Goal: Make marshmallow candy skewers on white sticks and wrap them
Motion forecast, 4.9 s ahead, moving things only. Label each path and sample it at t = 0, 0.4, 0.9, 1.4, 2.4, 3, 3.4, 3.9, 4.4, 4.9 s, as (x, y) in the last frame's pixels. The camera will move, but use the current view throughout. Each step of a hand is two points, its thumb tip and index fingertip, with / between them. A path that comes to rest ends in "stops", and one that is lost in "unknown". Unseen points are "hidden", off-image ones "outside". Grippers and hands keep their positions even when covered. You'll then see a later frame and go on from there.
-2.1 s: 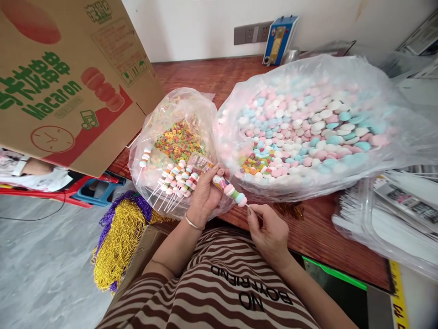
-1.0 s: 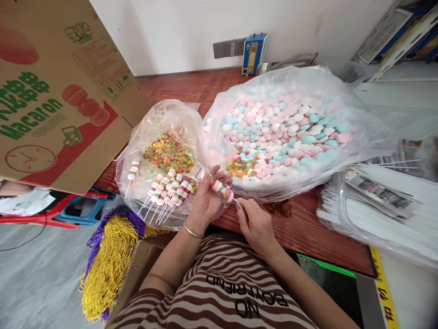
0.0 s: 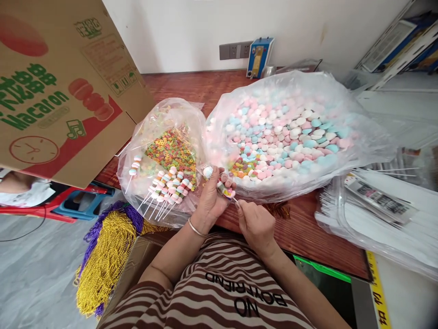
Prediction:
marshmallow candy skewer: (221, 186) (223, 184) (220, 184) (221, 187) (233, 180) (228, 182) (227, 180) (223, 179) (222, 178) (214, 179)
clear printed candy wrapper: (214, 179) (221, 179) (217, 181) (218, 182) (231, 177) (225, 179) (226, 178) (221, 178) (221, 177) (213, 178)
left hand: (215, 163)/(221, 170) (219, 163)/(226, 172) (218, 163)/(219, 169) (219, 159)/(219, 169) (245, 195)/(235, 188) (237, 203)/(236, 208) (228, 190)/(235, 188) (240, 194)/(247, 196) (234, 193)/(242, 195) (234, 195)/(237, 192)
right hand: (237, 207)/(235, 206) (233, 203)/(232, 216) (235, 203)/(230, 210) (234, 207)/(230, 207) (244, 193)/(243, 207) (239, 198)/(239, 208) (237, 198)/(236, 210) (236, 201)/(233, 210) (239, 204)/(234, 189) (237, 197)/(231, 198)

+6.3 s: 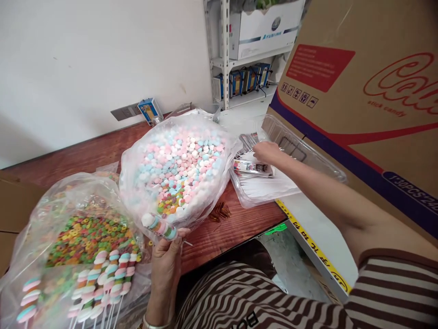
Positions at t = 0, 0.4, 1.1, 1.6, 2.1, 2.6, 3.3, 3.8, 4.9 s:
marshmallow candy skewer: (163, 229) (151, 229) (155, 234) (190, 228) (172, 223) (194, 220) (181, 216) (192, 216) (169, 259)
clear printed candy wrapper: (162, 228) (150, 228) (153, 233) (189, 226) (171, 222) (196, 219) (181, 214) (193, 213) (170, 254)
gold twist tie: hidden hidden hidden (199, 234) (186, 236) (178, 230) (182, 234) (185, 234) (167, 291)
left hand: (180, 236)/(179, 233) (171, 235)/(169, 233) (172, 242)/(172, 240) (195, 239)/(199, 239) (179, 235)/(182, 235) (181, 237)/(189, 235) (182, 235)/(183, 234) (185, 239)/(188, 229) (105, 277)/(174, 238)
right hand: (248, 156)/(249, 150) (228, 207)/(235, 212) (218, 226)/(217, 230) (201, 235)/(200, 240) (203, 234)/(205, 241) (188, 239)/(193, 246) (186, 233)/(188, 234) (184, 234)/(186, 234) (181, 286)/(174, 296)

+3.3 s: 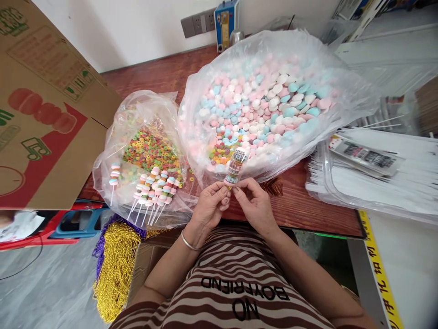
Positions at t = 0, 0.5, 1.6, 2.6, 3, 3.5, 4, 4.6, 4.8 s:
marshmallow candy skewer: (235, 169) (245, 175) (223, 208) (168, 225) hidden hidden hidden hidden hidden
clear printed candy wrapper: (235, 167) (247, 173) (224, 203) hidden hidden hidden hidden hidden hidden
gold twist tie: (230, 187) (232, 189) (214, 234) hidden hidden hidden hidden hidden hidden
clear printed candy wrapper: (364, 155) (364, 155) (364, 155) hidden hidden (349, 145) (350, 138) (236, 186) (210, 191)
left hand: (233, 189)/(230, 188) (230, 193)/(235, 185) (164, 192)/(232, 190) (182, 227)/(163, 212) (155, 292)/(158, 279) (220, 238)/(221, 238) (226, 237)/(234, 226) (231, 198)/(231, 177) (230, 206)/(224, 182)
right hand: (235, 189)/(235, 190) (232, 188)/(232, 189) (228, 238)/(218, 240) (168, 229)/(177, 229) (189, 227)/(189, 234) (353, 146)/(357, 153) (334, 137)/(346, 148) (236, 192)/(239, 190) (223, 193)/(227, 194)

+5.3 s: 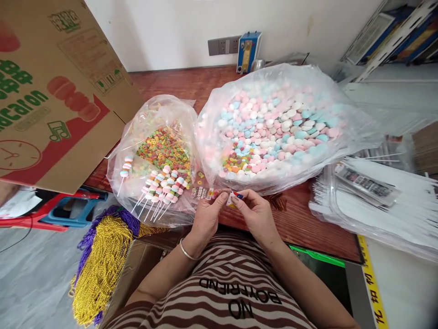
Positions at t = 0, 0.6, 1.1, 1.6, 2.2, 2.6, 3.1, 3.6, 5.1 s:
clear printed candy wrapper: (219, 196) (219, 194) (220, 195) (216, 193) (218, 197) (218, 195) (189, 189) (76, 229) (162, 174)
marshmallow candy skewer: (126, 168) (126, 168) (126, 168) (126, 168) (126, 168) (126, 168) (126, 168) (124, 170) (203, 184)
left hand: (228, 193)/(227, 191) (226, 190)/(221, 187) (217, 186)/(217, 189) (217, 186)/(215, 193) (225, 190)/(220, 194) (224, 190)/(220, 198) (186, 183)/(187, 191) (95, 226)/(103, 232) (171, 172)/(170, 179)
right hand: (232, 197)/(233, 200) (233, 193)/(237, 200) (236, 194)/(242, 207) (239, 193)/(236, 203) (235, 198)/(230, 188) (237, 195)/(233, 199) (211, 180)/(205, 182) (115, 198)/(119, 192) (234, 198)/(228, 197)

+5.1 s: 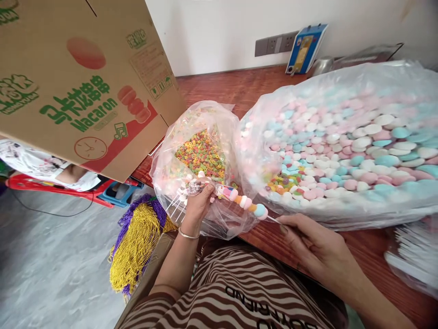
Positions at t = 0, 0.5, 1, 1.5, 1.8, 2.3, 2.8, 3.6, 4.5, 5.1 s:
clear printed candy wrapper: (207, 189) (219, 188) (229, 181) (232, 179) (236, 181) (241, 182) (248, 191) (244, 199) (266, 198) (263, 200)
marshmallow candy skewer: (244, 202) (251, 203) (247, 205) (251, 206) (252, 207) (255, 202) (255, 201) (250, 204) (269, 202) (265, 203)
left hand: (213, 184)/(209, 189) (227, 185)/(221, 190) (234, 175)/(233, 179) (237, 173)/(240, 178) (237, 173)/(243, 182) (241, 181)/(251, 188) (254, 188)/(261, 197) (244, 169)/(248, 175) (291, 222)/(289, 217) (289, 222)/(289, 222)
right hand: (284, 230)/(275, 226) (281, 224)/(276, 232) (274, 232)/(268, 228) (271, 227)/(264, 241) (268, 235)/(264, 234) (271, 222)/(267, 234) (266, 220)/(263, 230) (273, 234)/(265, 226) (279, 229)/(273, 233) (291, 228)/(289, 222)

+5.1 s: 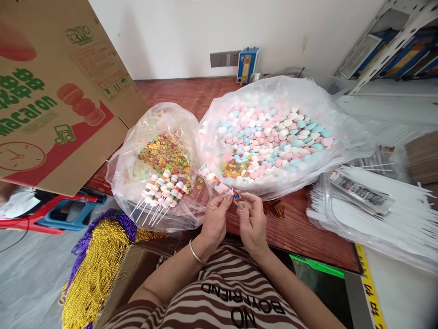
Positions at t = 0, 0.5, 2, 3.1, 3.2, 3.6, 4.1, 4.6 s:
clear printed candy wrapper: (217, 183) (221, 180) (226, 187) (231, 187) (233, 188) (254, 192) (245, 184) (265, 196)
marshmallow candy skewer: (218, 185) (223, 182) (226, 189) (232, 190) (233, 191) (254, 195) (245, 186) (262, 196)
gold twist tie: hidden hidden hidden (276, 203) (283, 202) (273, 208) (253, 207) (242, 199)
left hand: (236, 196)/(238, 197) (235, 198)/(241, 198) (233, 204)/(231, 206) (241, 206)/(237, 209) (243, 207)/(239, 210) (259, 211)/(257, 215) (253, 203)/(252, 205) (242, 202)/(251, 207)
right hand: (239, 201)/(238, 197) (236, 200)/(237, 211) (276, 204)/(271, 204) (281, 202)/(275, 202) (286, 204)/(281, 202) (279, 215)/(272, 212) (259, 218)/(256, 212) (248, 208)/(246, 217)

